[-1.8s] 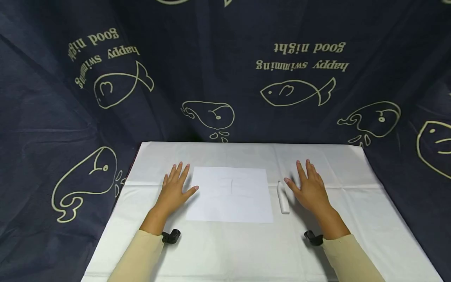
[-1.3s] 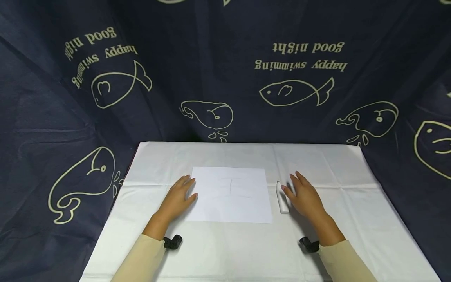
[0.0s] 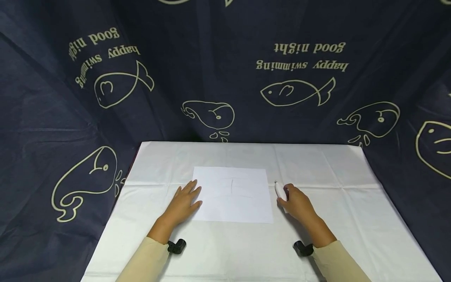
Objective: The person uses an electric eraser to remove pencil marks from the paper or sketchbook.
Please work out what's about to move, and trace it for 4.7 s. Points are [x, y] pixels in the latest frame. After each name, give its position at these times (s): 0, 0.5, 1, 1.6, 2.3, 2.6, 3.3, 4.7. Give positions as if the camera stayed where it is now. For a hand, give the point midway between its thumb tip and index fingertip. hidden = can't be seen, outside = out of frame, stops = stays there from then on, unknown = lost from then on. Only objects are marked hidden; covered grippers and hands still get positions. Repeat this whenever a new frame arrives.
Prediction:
white electric eraser: [282, 193] [285, 190] [280, 190] [275, 200] [273, 199] [272, 199] stops
right hand: [286, 195] [288, 191] [284, 192] [276, 199] [275, 199] stops

